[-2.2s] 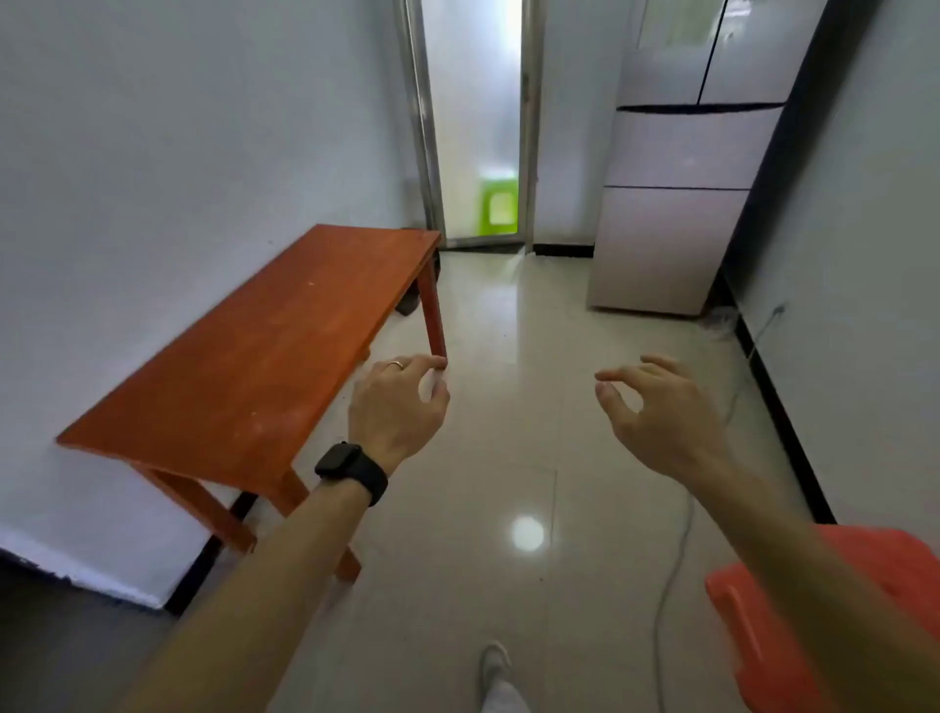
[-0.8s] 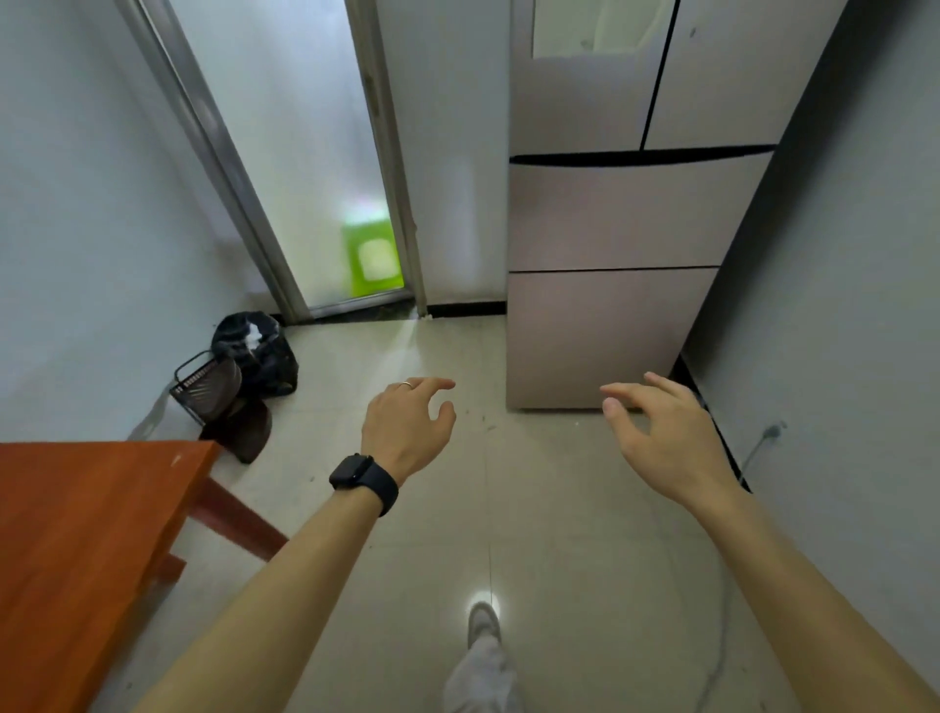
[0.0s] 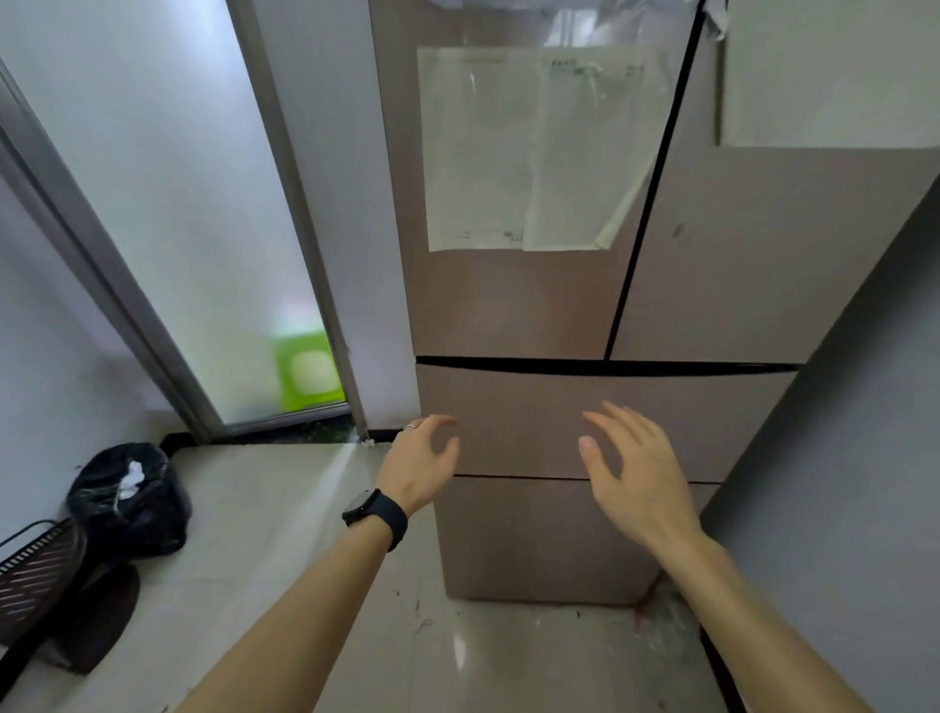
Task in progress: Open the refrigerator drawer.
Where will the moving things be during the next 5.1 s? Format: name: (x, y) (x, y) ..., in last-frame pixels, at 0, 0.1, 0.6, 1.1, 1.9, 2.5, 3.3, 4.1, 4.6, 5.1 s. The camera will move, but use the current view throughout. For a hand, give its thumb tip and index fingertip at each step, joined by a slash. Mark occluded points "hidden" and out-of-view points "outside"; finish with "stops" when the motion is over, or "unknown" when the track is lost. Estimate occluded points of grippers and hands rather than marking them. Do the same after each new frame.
refrigerator middle compartment door: (590, 423) (590, 423) (591, 432) (582, 450) (588, 493) (737, 632) outside (765, 467) stops
clear plastic refrigerator drawer: hidden hidden hidden hidden (587, 400) (587, 400) (587, 400) (587, 400) (597, 402) (602, 413)
left hand: (456, 441)/(457, 424) (451, 409)/(450, 395) (439, 344)/(430, 356) (431, 361)/(415, 386) (552, 363)/(570, 315) (582, 388)/(584, 328) (591, 393)/(585, 328) (534, 363)/(560, 328) stops
right hand: (586, 439)/(584, 413) (574, 384)/(574, 357) (519, 303)/(550, 251) (523, 306)/(552, 254) (588, 439)/(599, 432) (762, 542)/(787, 476) (898, 544)/outside (574, 401)/(571, 404) (580, 372)/(571, 373) (578, 386)/(574, 390)

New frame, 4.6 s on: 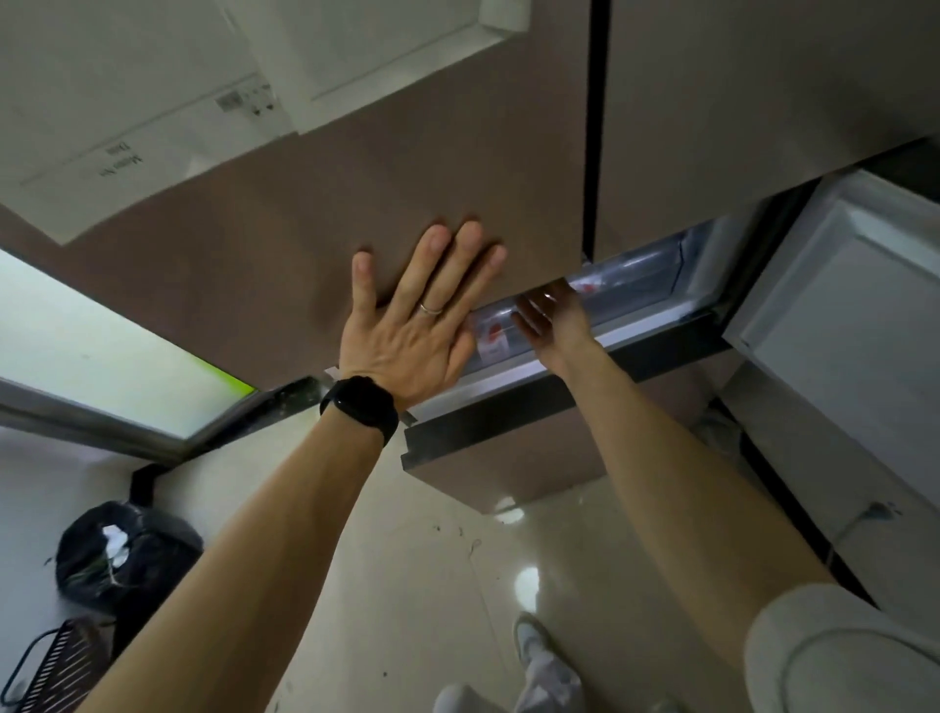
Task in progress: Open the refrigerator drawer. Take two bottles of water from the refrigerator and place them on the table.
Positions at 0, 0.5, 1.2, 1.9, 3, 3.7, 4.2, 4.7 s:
clear plastic refrigerator drawer: (580, 301) (591, 310) (574, 369) (593, 416) stops
water bottle with red label: hidden hidden (622, 323) (622, 323) (637, 378) (627, 355) (738, 353) (752, 369)
water bottle with red label: hidden hidden (615, 359) (615, 359) (642, 431) (674, 417) (652, 391) (672, 385)
left hand: (477, 315)/(492, 252) (470, 316)/(490, 253) (470, 316)/(496, 251) (470, 321)/(494, 251) (621, 426)/(576, 412) (645, 389)/(620, 407) (681, 395)/(632, 342) (713, 397)/(665, 358)
right hand: (543, 277)/(531, 280) (547, 294)/(543, 297) (570, 374)/(572, 389) (611, 457)/(608, 469) (648, 403)/(658, 398) (630, 388)/(609, 344) (710, 337)/(727, 298) (733, 406)/(719, 349)

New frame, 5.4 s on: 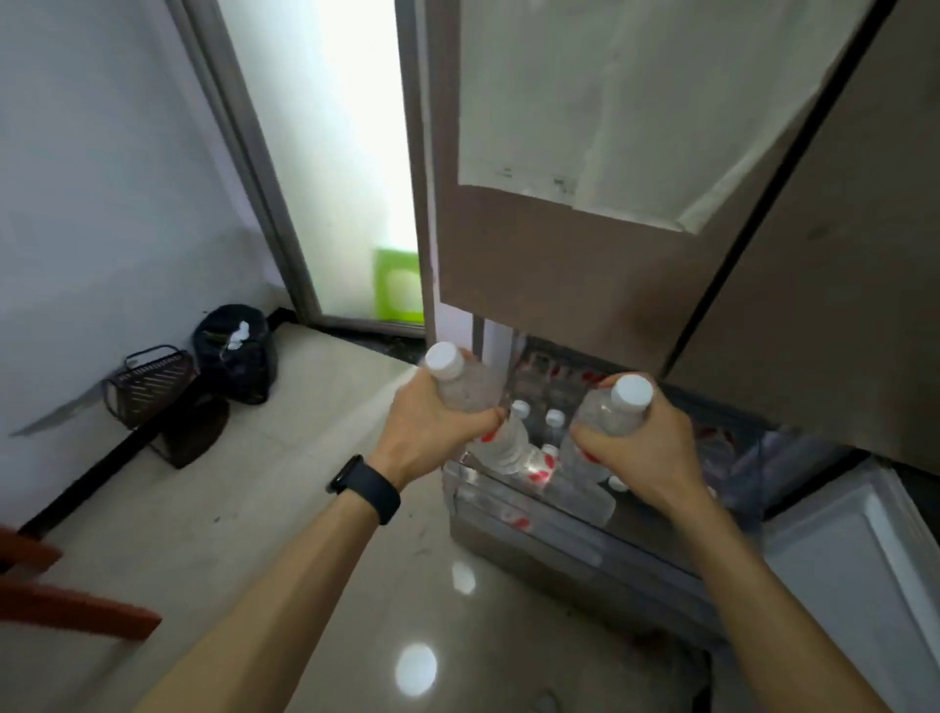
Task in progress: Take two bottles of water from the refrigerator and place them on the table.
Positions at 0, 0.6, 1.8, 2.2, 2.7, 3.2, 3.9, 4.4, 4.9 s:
water bottle with red label: (602, 431) outside outside outside outside outside outside outside outside
water bottle with red label: (477, 409) outside outside hidden outside outside outside outside outside
left hand: (498, 416)/(476, 370) outside unknown
right hand: (573, 428)/(601, 396) outside outside outside outside outside outside outside outside

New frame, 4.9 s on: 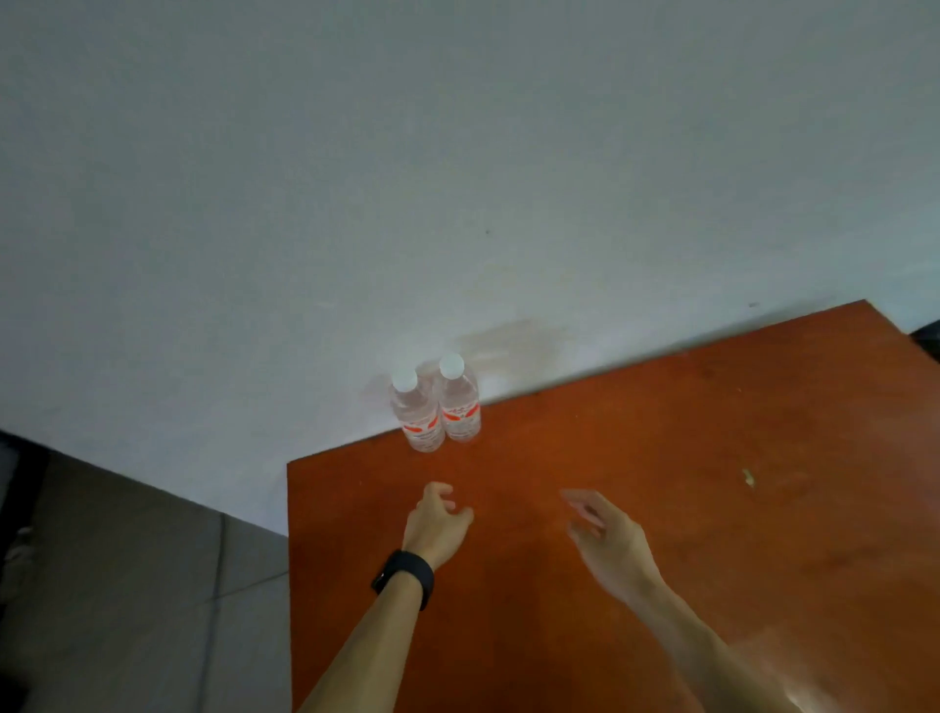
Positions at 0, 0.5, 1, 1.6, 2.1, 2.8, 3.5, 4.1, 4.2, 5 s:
left hand: (471, 509)/(454, 486) outside unknown
right hand: (573, 525)/(562, 491) outside unknown

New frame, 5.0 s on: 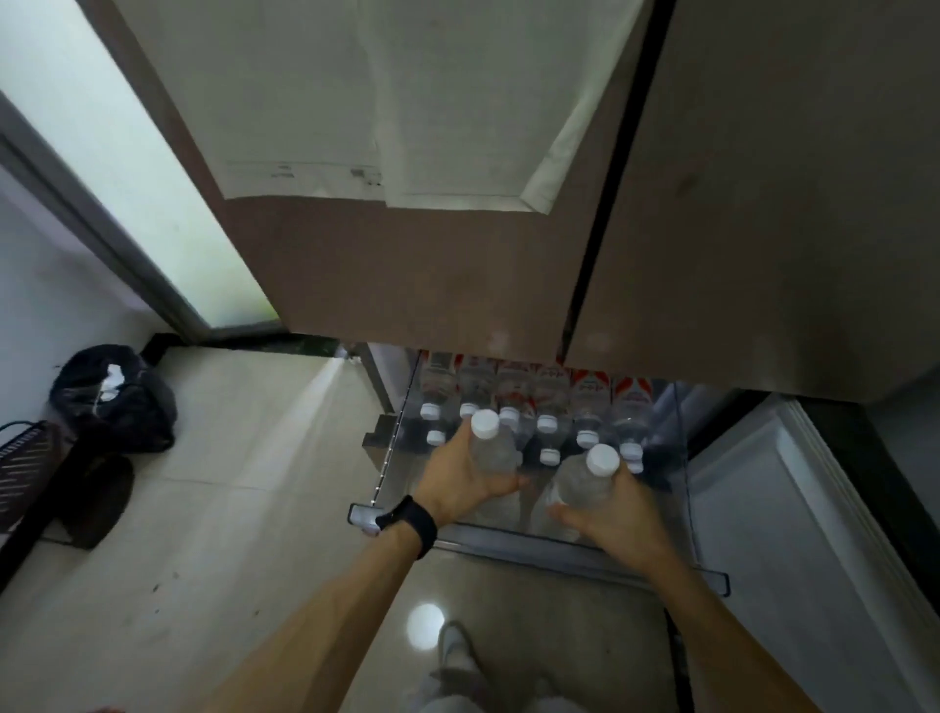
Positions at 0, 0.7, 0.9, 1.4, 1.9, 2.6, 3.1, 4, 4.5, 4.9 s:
water bottle with red label: (579, 488) outside outside hidden hidden hidden hidden hidden hidden hidden
water bottle with red label: (495, 463) outside outside hidden hidden hidden hidden hidden hidden hidden
left hand: (530, 479)/(500, 430) outside outside unknown
right hand: (550, 509)/(569, 471) outside outside unknown

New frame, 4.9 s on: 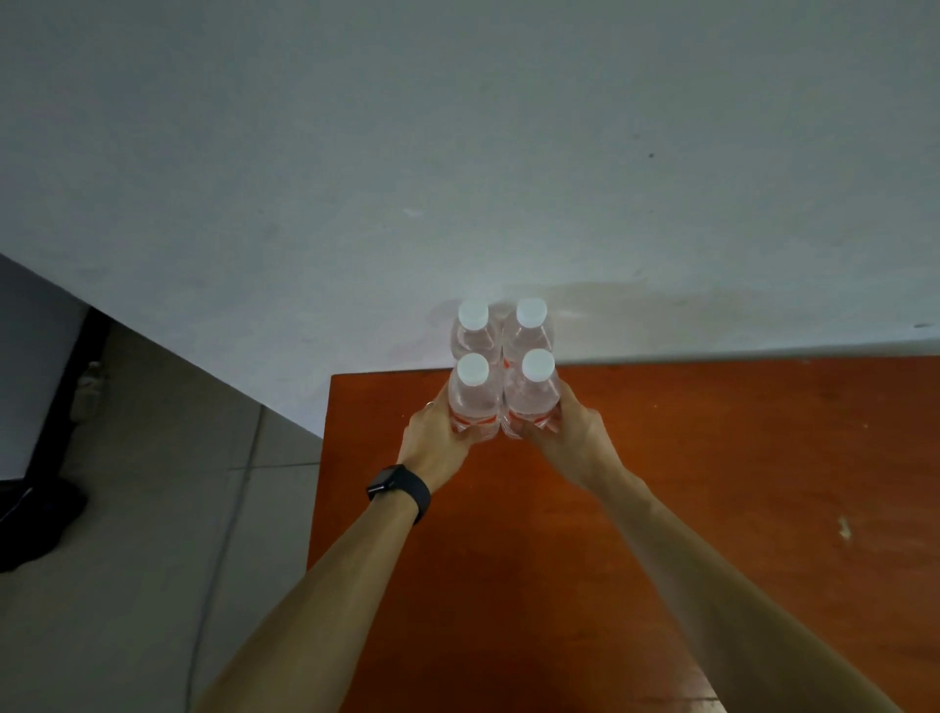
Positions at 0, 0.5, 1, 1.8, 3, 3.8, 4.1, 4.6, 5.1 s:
left hand: (497, 422)/(470, 377) (510, 421)/(480, 375) (493, 502)/(457, 440) outside unknown
right hand: (513, 423)/(536, 372) (514, 420)/(537, 369) (584, 506)/(595, 463) unknown

